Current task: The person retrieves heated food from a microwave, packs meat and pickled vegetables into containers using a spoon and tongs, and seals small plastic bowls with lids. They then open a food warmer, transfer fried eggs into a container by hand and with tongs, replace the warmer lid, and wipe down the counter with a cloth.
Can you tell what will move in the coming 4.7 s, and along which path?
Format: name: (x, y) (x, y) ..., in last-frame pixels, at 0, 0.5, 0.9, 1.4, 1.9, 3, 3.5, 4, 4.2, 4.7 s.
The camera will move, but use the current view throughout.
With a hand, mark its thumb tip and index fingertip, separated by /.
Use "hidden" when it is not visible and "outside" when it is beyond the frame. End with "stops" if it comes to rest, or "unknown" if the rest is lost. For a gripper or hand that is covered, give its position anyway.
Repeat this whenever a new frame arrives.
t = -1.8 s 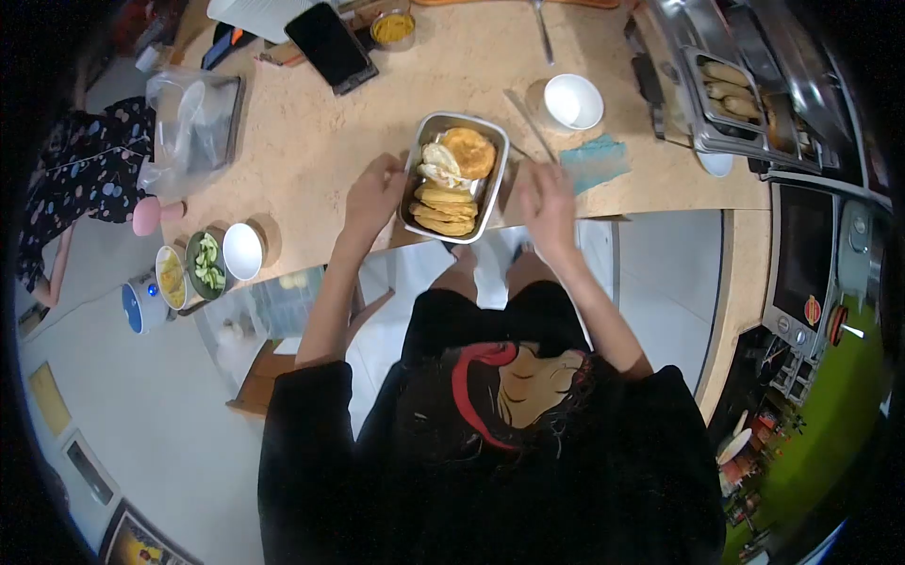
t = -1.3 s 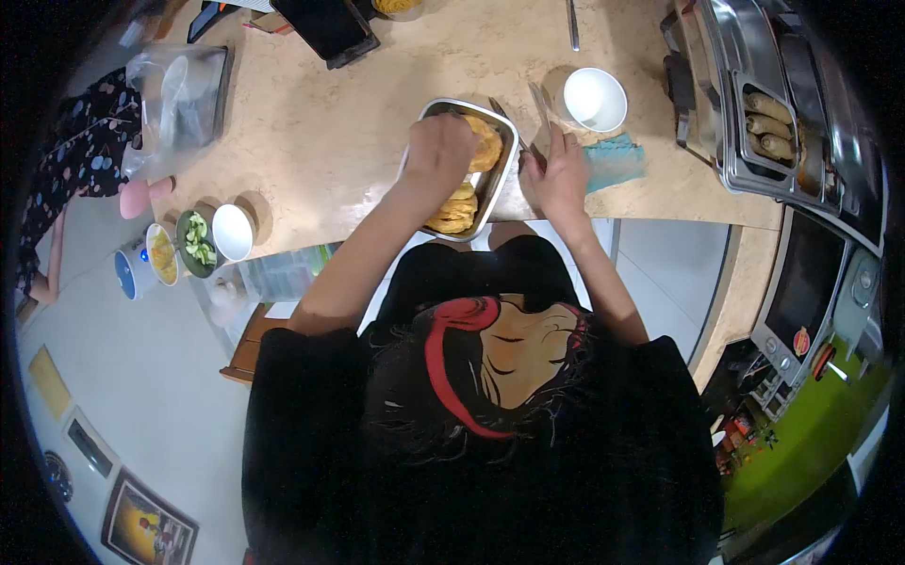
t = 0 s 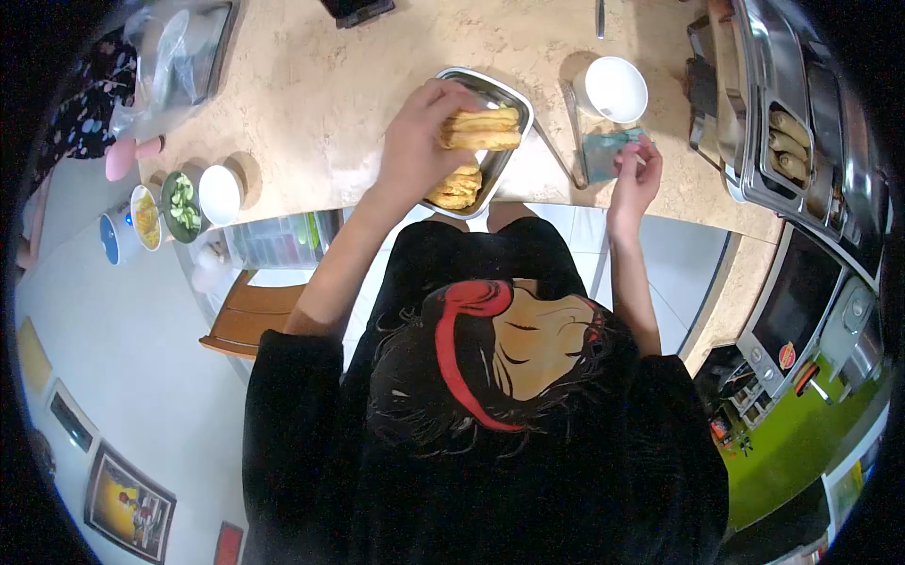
white paper bowl: (614, 90) (614, 90) (614, 90) (602, 72) (594, 69) (234, 76) (234, 76) hidden hidden hidden
stack of golden omelettes: (481, 129) (624, 84) (630, 80) (602, 71) (595, 69) (229, 76) (229, 76) hidden hidden hidden
left hand: (466, 142)/(473, 111) (633, 82)/(612, 66) (635, 69)/(636, 43) (593, 55)/(589, 33) (595, 63)/(597, 39) (405, 134)/(402, 135) (407, 139)/(409, 135) (391, 150)/(391, 140) (402, 174)/(395, 157) (413, 189)/(406, 174)
right hand: (621, 147)/(634, 138) (662, 113)/(641, 106) (657, 111)/(644, 105) (614, 66)/(625, 69) (622, 68)/(630, 74) (527, 177)/(522, 194) (434, 140)/(459, 130) (481, 124)/(485, 102) (452, 186)/(455, 156) (465, 166)/(469, 147)

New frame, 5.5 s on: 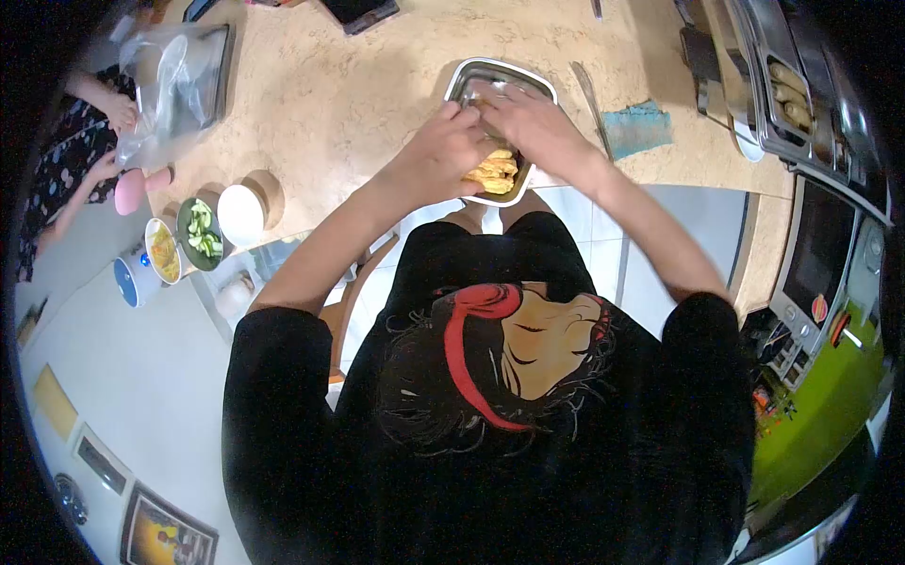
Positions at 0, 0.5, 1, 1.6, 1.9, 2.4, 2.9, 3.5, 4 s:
small steel food pan: (496, 131) (496, 131) (496, 131) (496, 131) (496, 131) (508, 134) (743, 1) (761, 8) hidden
stack of golden omelettes: (492, 169) (495, 168) (486, 163) (494, 153) (482, 146) (509, 148) (768, 40) (770, 25) (788, 31)
white fried eggs: hidden hidden (522, 82) (493, 99) (499, 98) (537, 102) hidden outside hidden
left hand: (478, 184)/(495, 147) (476, 181)/(494, 145) (483, 166)/(487, 133) (470, 142)/(477, 127) (440, 118)/(432, 107) (461, 125)/(455, 116) outside outside (559, 38)/(542, 32)
right hand: (508, 119)/(490, 95) (504, 117)/(493, 113) (534, 99)/(532, 77) (518, 102)/(519, 81) (569, 163)/(574, 165) (558, 148)/(564, 158) (796, 47)/(782, 58) unknown

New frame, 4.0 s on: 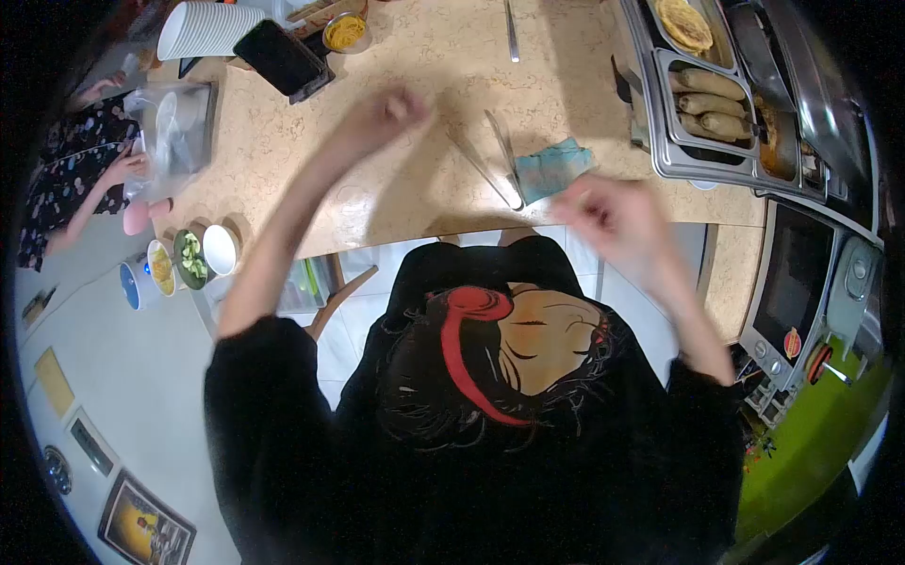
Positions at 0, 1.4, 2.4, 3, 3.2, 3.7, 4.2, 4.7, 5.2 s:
metal tongs: (491, 164) (456, 136) (465, 107) (401, 142) (369, 168) (342, 191) (356, 171) (378, 85) outside
steel food warmer lid: (817, 92) (817, 92) (803, 80) (767, 79) (745, 79) (728, 74) (726, 69) stops
blue cloth: (553, 169) (524, 160) (516, 172) stops
left hand: (423, 113)/(415, 108) (441, 175)/(456, 163) (458, 156)/(458, 153) (394, 184)/(400, 180) (363, 212)/(368, 207) (335, 233)/(342, 227) (347, 212)/(351, 206) (373, 126)/(377, 114) outside
right hand: (562, 210)/(577, 209) (513, 180)/(516, 172) unknown

